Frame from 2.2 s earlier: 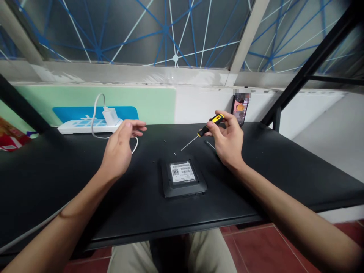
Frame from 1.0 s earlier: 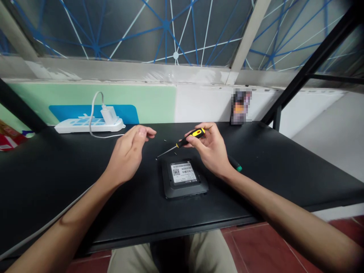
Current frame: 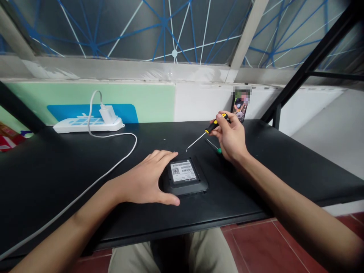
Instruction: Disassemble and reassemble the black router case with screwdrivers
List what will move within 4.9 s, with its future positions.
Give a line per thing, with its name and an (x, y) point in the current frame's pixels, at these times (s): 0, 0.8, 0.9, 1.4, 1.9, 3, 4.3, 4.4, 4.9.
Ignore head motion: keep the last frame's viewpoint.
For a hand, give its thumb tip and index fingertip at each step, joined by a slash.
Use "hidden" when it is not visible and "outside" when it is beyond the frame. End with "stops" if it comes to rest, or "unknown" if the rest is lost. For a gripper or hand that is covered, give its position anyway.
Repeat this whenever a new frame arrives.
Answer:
yellow and black screwdriver: (212, 127) (210, 131) (210, 131) (209, 132) (209, 131) (211, 129) (204, 135) (202, 138) (203, 140)
black router case with white label: (184, 176) (184, 176) (184, 176) (183, 176) (183, 176) (183, 176) (179, 172) stops
small silver screw: (187, 151) (190, 157) (189, 157) (190, 159) (190, 158) hidden hidden hidden hidden
small silver screw: (175, 152) (175, 152) (175, 152) (175, 152) (175, 152) (175, 152) (187, 160) (189, 166) (193, 173)
left hand: (179, 203)/(181, 155) (177, 202)/(181, 155) (177, 202)/(181, 155) (177, 201)/(180, 155) (178, 201)/(180, 156) (177, 202)/(178, 156) (172, 193)/(171, 157) stops
right hand: (216, 113)/(220, 113) (213, 116)/(216, 114) (213, 116)/(215, 114) (212, 117)/(215, 115) (212, 117)/(214, 115) (215, 118)/(221, 109) (205, 123)/(206, 121) (202, 126)/(202, 124) (201, 127)/(201, 126)

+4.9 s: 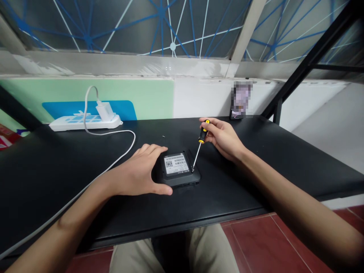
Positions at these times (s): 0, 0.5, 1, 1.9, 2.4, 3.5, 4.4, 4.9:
yellow and black screwdriver: (202, 136) (202, 137) (203, 134) (192, 126) (185, 129) (191, 136) (188, 142) (187, 142)
small silver screw: (163, 136) (163, 136) (163, 136) (163, 136) (163, 136) (164, 157) (163, 171) (165, 169)
left hand: (170, 190)/(169, 151) (190, 207)/(193, 172) (190, 206)/(194, 175) (177, 191)/(166, 150) (178, 191)/(167, 150) (171, 193)/(163, 150) (172, 193)/(163, 150) (165, 167)/(162, 150)
right hand: (201, 124)/(200, 122) (200, 124)/(199, 120) (203, 121)/(203, 117) (197, 124)/(203, 116) (189, 129)/(194, 122) (196, 129)/(197, 122) (191, 135)/(190, 126) (190, 135)/(191, 126)

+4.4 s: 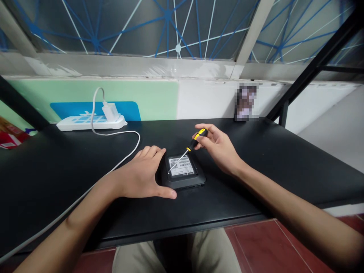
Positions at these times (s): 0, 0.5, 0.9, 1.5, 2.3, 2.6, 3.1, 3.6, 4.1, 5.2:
yellow and black screwdriver: (193, 144) (192, 144) (197, 139) (208, 130) stops
left hand: (177, 195)/(167, 151) (170, 169)/(167, 151) (169, 170)/(166, 152) (178, 174)/(173, 153) (181, 194)/(180, 155) (181, 194)/(180, 155) (178, 198)/(179, 154) (173, 202)/(177, 152) (173, 201)/(174, 152) (175, 198)/(177, 152)
right hand: (196, 137)/(195, 128) (195, 137)/(196, 128) (202, 130)/(207, 118) (214, 121)/(218, 111) (215, 121)/(221, 105) (217, 121)/(219, 104) (216, 118)/(218, 105) (219, 117)/(219, 101) (222, 115)/(222, 99) (223, 115)/(218, 106)

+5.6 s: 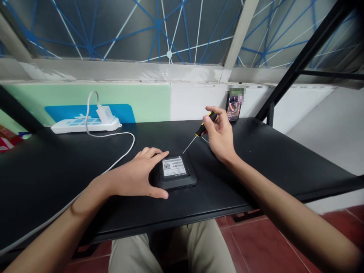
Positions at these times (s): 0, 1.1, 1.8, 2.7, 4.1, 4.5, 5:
yellow and black screwdriver: (201, 130) (200, 129) (202, 133) (198, 138) stops
right hand: (204, 117)/(205, 108) (204, 117)/(206, 105) (204, 117)/(206, 108) (202, 120)/(199, 113) (199, 121)/(198, 114) (196, 123)/(198, 114) (200, 121)/(197, 111)

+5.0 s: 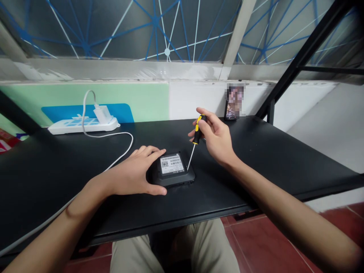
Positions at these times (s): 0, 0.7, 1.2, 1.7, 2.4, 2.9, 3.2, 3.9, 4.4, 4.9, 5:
yellow and black screwdriver: (197, 136) (199, 137) (197, 137) (197, 137) (197, 137) (199, 132) (187, 141) (184, 141) stops
left hand: (166, 191)/(166, 151) (166, 190)/(167, 150) (166, 190)/(167, 151) (166, 191)/(166, 150) (165, 190)/(166, 150) (170, 192)/(169, 151) (173, 193)/(172, 152) stops
right hand: (199, 120)/(196, 109) (195, 122)/(196, 113) (194, 122)/(199, 111) (195, 122)/(197, 113) (195, 121)/(197, 113) (201, 118)/(208, 107) (188, 131)/(197, 117) (191, 128)/(189, 114) (191, 130)/(187, 114) (194, 127)/(189, 112) (190, 128)/(187, 114)

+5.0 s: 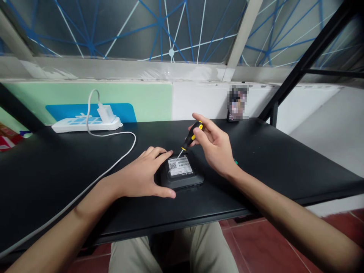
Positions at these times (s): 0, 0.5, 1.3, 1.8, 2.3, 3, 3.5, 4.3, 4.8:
yellow and black screwdriver: (188, 141) (188, 141) (189, 142) (187, 143) (206, 128) stops
right hand: (194, 129)/(191, 115) (198, 127)/(192, 114) (197, 127)/(190, 117) (189, 133)/(190, 117) (206, 121)/(214, 106) (207, 119)/(212, 111) (212, 117)/(213, 111) (209, 117)/(212, 111) (212, 116)/(213, 111)

